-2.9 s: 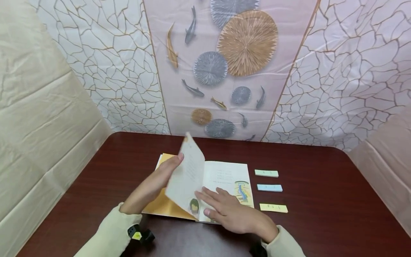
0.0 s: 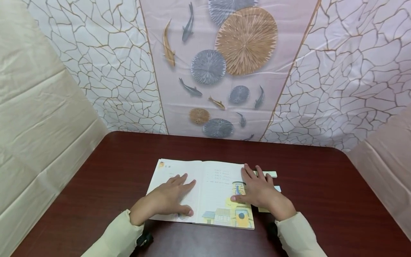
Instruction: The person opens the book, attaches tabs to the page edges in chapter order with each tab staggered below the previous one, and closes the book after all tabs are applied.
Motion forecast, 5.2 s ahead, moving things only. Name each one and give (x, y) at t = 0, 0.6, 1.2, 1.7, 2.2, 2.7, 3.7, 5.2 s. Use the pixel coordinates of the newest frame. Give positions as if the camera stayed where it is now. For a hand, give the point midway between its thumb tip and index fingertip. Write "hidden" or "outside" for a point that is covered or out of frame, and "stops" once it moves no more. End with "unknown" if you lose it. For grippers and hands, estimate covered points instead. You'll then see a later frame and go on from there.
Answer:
left hand: (199, 196) (198, 196) (199, 195) (202, 196) (186, 166) (163, 173) (189, 183) (197, 197)
right hand: (240, 182) (239, 183) (246, 157) (224, 174) (204, 191) (199, 201) (204, 199) (237, 179)

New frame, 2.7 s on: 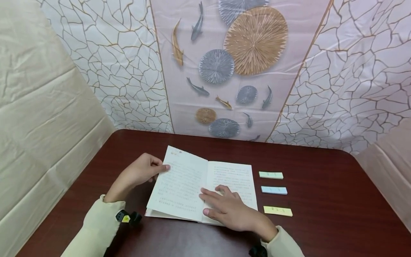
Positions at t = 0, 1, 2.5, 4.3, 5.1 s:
left hand: (170, 171) (194, 182) (203, 197) (197, 177) (167, 173)
right hand: (205, 200) (210, 198) (243, 179) (211, 183) (203, 199)

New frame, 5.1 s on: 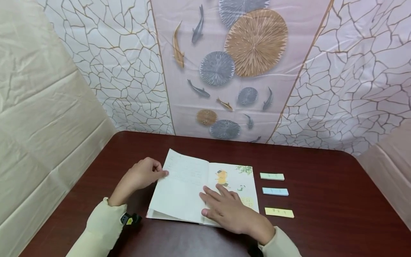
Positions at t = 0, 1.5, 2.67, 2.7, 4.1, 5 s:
left hand: (168, 175) (205, 195) (204, 195) (204, 195) (207, 194) (182, 168)
right hand: (205, 201) (212, 192) (243, 180) (242, 180) (220, 178) (203, 200)

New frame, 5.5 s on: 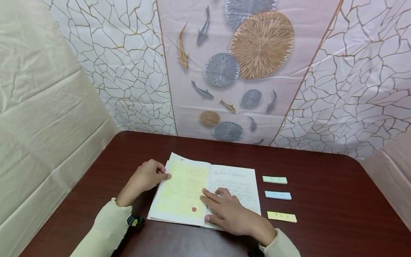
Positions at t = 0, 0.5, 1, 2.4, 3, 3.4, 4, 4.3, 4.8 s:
green sticky tab pad: (275, 180) (275, 180) (275, 180) (274, 180) (274, 178) (247, 182) (228, 197) stops
left hand: (173, 177) (195, 183) (206, 194) (206, 194) (207, 194) (206, 193) (216, 199) (222, 203) (222, 205)
right hand: (206, 206) (209, 203) (208, 203) (277, 179) (277, 179) (253, 183) (234, 200) (234, 200) (238, 198)

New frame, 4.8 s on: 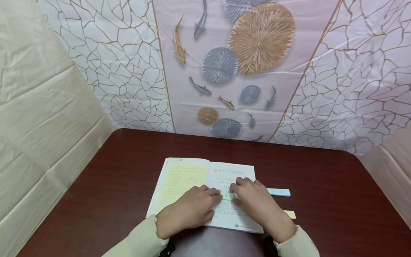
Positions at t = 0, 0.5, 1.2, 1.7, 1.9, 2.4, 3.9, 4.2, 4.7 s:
single green sticky tab: hidden hidden hidden hidden hidden (225, 195) (260, 178) stops
left hand: (221, 203) (221, 199) (222, 194) stops
right hand: (237, 196) (233, 193) (232, 194) (231, 195) (231, 195) (231, 196) (262, 176) (262, 176) (259, 176)

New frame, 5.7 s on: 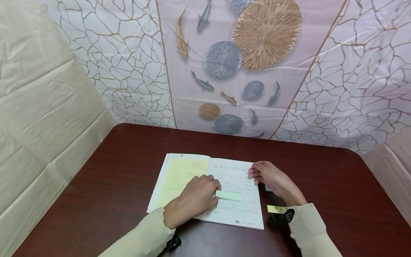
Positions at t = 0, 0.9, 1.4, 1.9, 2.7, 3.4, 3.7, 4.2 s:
green sticky tab pad: (229, 196) (229, 194) (245, 182) (273, 170) (280, 172) (284, 173) (284, 173) hidden
left hand: (222, 192) (224, 192) (227, 198) stops
right hand: (256, 166) (234, 196) (250, 183) (276, 172) (282, 168) (250, 174) (252, 174) (251, 163)

